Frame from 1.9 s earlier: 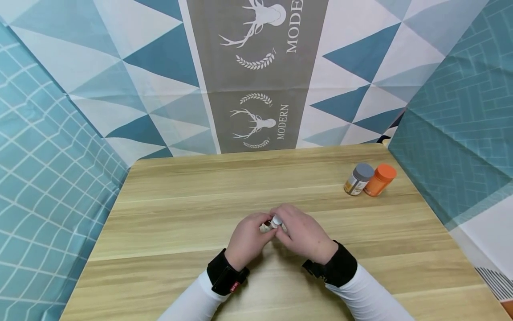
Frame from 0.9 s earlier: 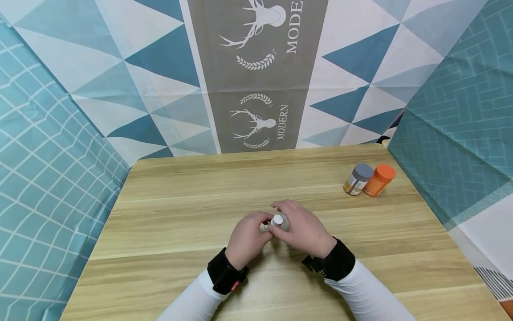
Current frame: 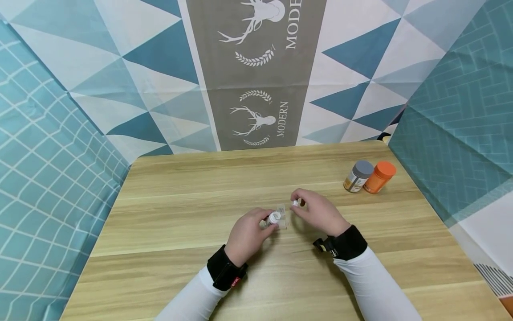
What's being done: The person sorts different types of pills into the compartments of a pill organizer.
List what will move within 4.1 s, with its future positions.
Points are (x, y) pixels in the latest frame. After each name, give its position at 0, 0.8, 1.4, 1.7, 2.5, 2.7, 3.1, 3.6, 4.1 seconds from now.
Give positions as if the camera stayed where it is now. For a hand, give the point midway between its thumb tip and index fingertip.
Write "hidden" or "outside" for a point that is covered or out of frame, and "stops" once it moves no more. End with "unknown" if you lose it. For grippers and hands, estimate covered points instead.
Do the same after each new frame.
right hand: (286, 207) (289, 215) (281, 214) (277, 219) stops

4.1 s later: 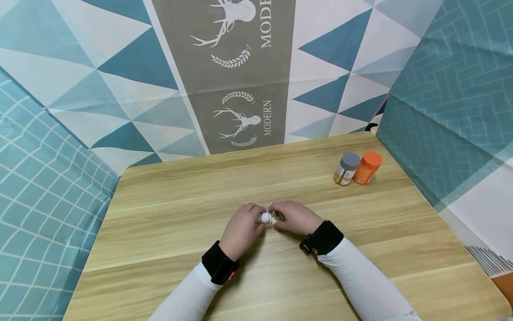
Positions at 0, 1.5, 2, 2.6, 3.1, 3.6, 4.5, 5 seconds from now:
white bottle cap: hidden (274, 203) (260, 213) (261, 216) (260, 217) (262, 218) stops
right hand: (267, 222) (268, 206) (259, 219) (256, 220) (257, 218) (263, 223) (260, 222) (265, 221)

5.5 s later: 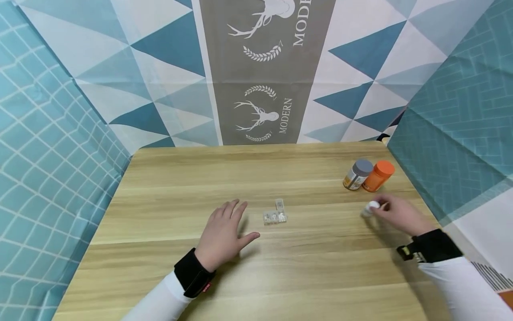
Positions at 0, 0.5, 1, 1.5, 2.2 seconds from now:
small white pill bottle: (370, 210) (386, 186) stops
white bottle cap: (374, 206) (391, 182) stops
left hand: (248, 220) (245, 220) (251, 220) (269, 218) (269, 219)
right hand: (367, 208) (390, 183) (398, 179) (296, 202) (278, 213)

